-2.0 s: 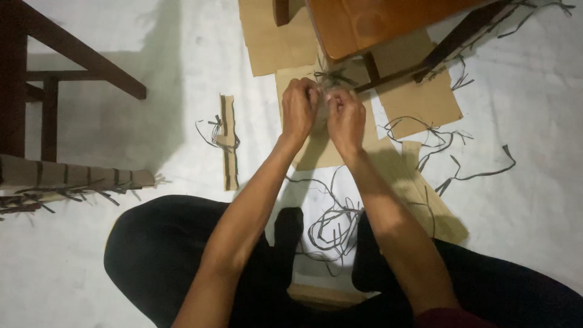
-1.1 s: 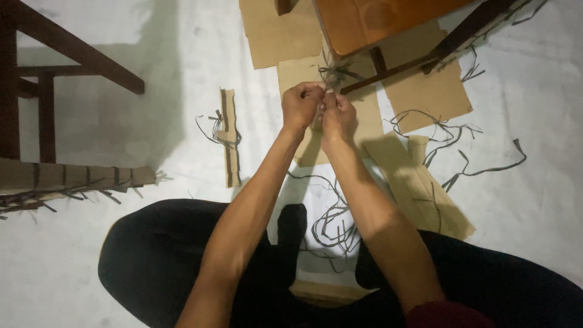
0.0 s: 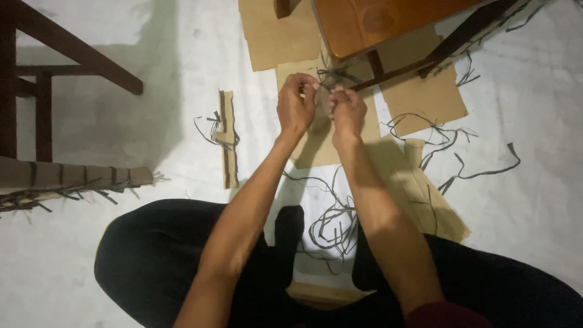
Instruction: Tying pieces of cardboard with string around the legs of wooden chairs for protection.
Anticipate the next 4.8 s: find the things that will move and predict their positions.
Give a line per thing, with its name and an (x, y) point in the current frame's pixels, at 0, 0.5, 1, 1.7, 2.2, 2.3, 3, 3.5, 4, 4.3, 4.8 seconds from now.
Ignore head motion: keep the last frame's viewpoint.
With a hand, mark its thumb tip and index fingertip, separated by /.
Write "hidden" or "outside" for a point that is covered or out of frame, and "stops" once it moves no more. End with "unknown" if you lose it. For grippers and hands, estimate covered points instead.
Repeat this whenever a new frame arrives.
narrow folded cardboard strip: (228, 139) (228, 139) (217, 134) (313, 216) (326, 254) stops
dark string: (326, 87) (324, 143) stops
dark string: (487, 173) (487, 173) (487, 173) (503, 192) (547, 293) (514, 300) (450, 288) (374, 242) (432, 204) (436, 178) (348, 155)
left hand: (309, 85)/(312, 83) (270, 125)/(258, 111) (233, 147)/(226, 152) (314, 244)/(311, 241) (333, 211)/(332, 209) (335, 201)/(334, 194) (329, 158)/(339, 163) (352, 158)/(357, 138) (247, 109)/(259, 115) (257, 116)/(257, 107) (290, 120)/(294, 111)
right hand: (335, 92)/(333, 90) (377, 132)/(379, 139) (404, 190)/(407, 189) (402, 198)/(411, 197) (395, 210)/(407, 200) (356, 205)/(368, 197) (394, 201)/(394, 202) (365, 130)/(363, 141) (360, 131)/(362, 137) (378, 125)/(378, 128) (337, 129)/(339, 121)

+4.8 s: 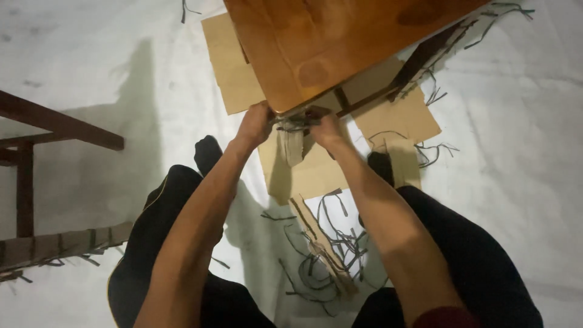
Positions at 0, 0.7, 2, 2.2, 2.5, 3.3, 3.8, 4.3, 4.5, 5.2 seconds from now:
dark string: (308, 122) (277, 112) (275, 109) (269, 112) (272, 114) (279, 118) (280, 115) (280, 115) (286, 115) (281, 113)
left hand: (273, 117)/(275, 110) (267, 123)/(266, 123) (279, 134)/(280, 128) (278, 131)/(278, 127) (275, 122)/(273, 120) (273, 120)/(275, 119) (281, 117)/(283, 119) (266, 109)/(265, 113) (262, 104)/(259, 109) (261, 100)/(260, 102)
right hand: (315, 124)/(316, 118) (316, 124)/(316, 123) (288, 111)/(284, 104) (282, 113)/(278, 107) (282, 121)/(273, 110) (287, 121)/(289, 117) (286, 121)/(287, 118) (293, 120)/(294, 118) (306, 119)/(309, 119) (289, 112)/(292, 115)

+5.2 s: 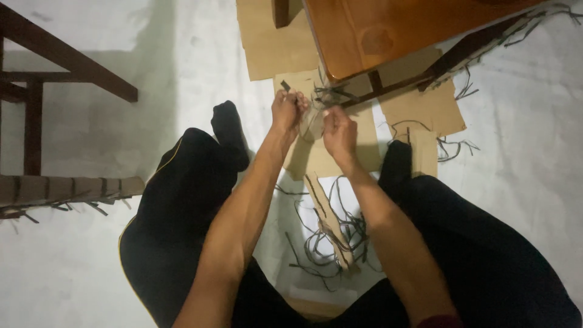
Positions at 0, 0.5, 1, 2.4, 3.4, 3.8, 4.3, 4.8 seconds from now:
dark string: (315, 109) (320, 105) (320, 113) (318, 112) (317, 109) (317, 105) (318, 108) (324, 81)
left hand: (294, 91)/(293, 93) (309, 96)/(306, 93) (308, 109)/(310, 109) (315, 110)/(311, 108) (310, 107)/(312, 109) (312, 107)/(311, 102) (304, 103)/(305, 102) (295, 163)/(289, 161)
right hand: (326, 111)/(327, 114) (327, 111)/(328, 112) (325, 113)/(327, 116) (322, 117)/(323, 110) (321, 116)/(319, 105) (320, 107)/(320, 107) (338, 105)/(334, 110) (356, 169)/(357, 166)

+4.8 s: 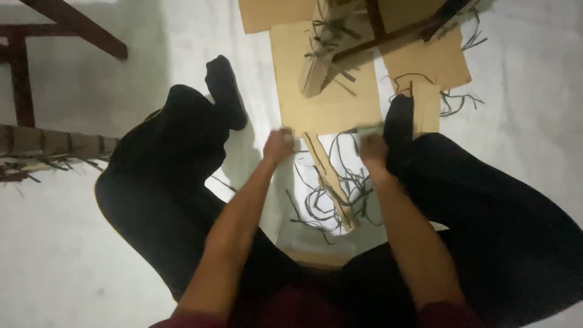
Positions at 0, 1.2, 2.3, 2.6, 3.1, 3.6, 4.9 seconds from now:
dark string: hidden (335, 124) (371, 69) (347, 59) (327, 63) (301, 51) (308, 69)
left hand: (296, 135)/(290, 132) (305, 142)/(304, 137) (261, 70)/(266, 74) (295, 46)/(299, 27) (296, 54)/(297, 55) (285, 67)/(286, 68) (314, 85)/(315, 83)
right hand: (360, 138)/(360, 136) (330, 139)/(331, 133) (383, 92)/(381, 93) (373, 58)/(366, 56) (346, 66)/(346, 64) (335, 71)/(328, 70) (320, 76)/(312, 62)

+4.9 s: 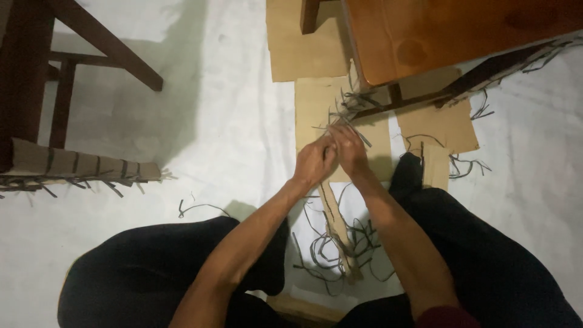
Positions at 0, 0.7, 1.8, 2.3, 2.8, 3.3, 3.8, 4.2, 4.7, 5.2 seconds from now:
dark string: (327, 130) (330, 124) (333, 123) (334, 121) (335, 120) (333, 124) (333, 125) (330, 127) (331, 130) (330, 125)
left hand: (332, 147)/(333, 144) (326, 126)/(327, 120) (321, 118)/(322, 121) (317, 113)/(317, 115) (319, 114)/(323, 117) (324, 117)/(325, 113) (327, 120)/(326, 120) stops
right hand: (337, 137)/(331, 125) (335, 132)/(331, 126) (347, 128)/(345, 133) (346, 127)/(360, 116) (342, 126)/(341, 127) (341, 126)/(342, 129) (340, 130)/(334, 129) (326, 133)/(323, 133) (327, 133)/(324, 133) (332, 126)/(329, 125)

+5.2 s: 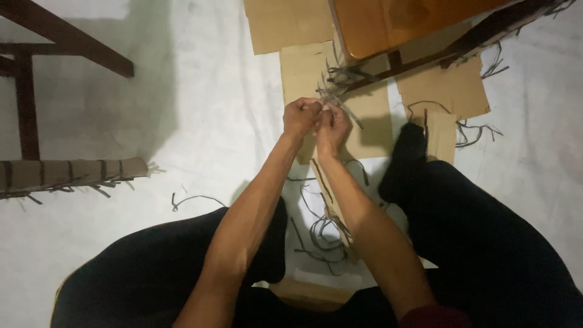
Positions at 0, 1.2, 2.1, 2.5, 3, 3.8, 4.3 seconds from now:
dark string: (325, 103) (323, 103) (327, 87) stops
dark string: (357, 162) (357, 162) (357, 162) (357, 162) (422, 165) outside (282, 316)
left hand: (319, 104)/(320, 105) (308, 97)/(306, 95) (319, 161)/(315, 163) (300, 184)/(296, 180) (292, 185)/(288, 178) (338, 189)/(337, 173) (307, 137)/(311, 138)
right hand: (326, 108)/(322, 106) (336, 109)/(339, 104) (339, 171)/(338, 168) (329, 164)/(332, 159) (332, 160)/(340, 157) (343, 162)/(343, 158) (320, 157)/(316, 156)

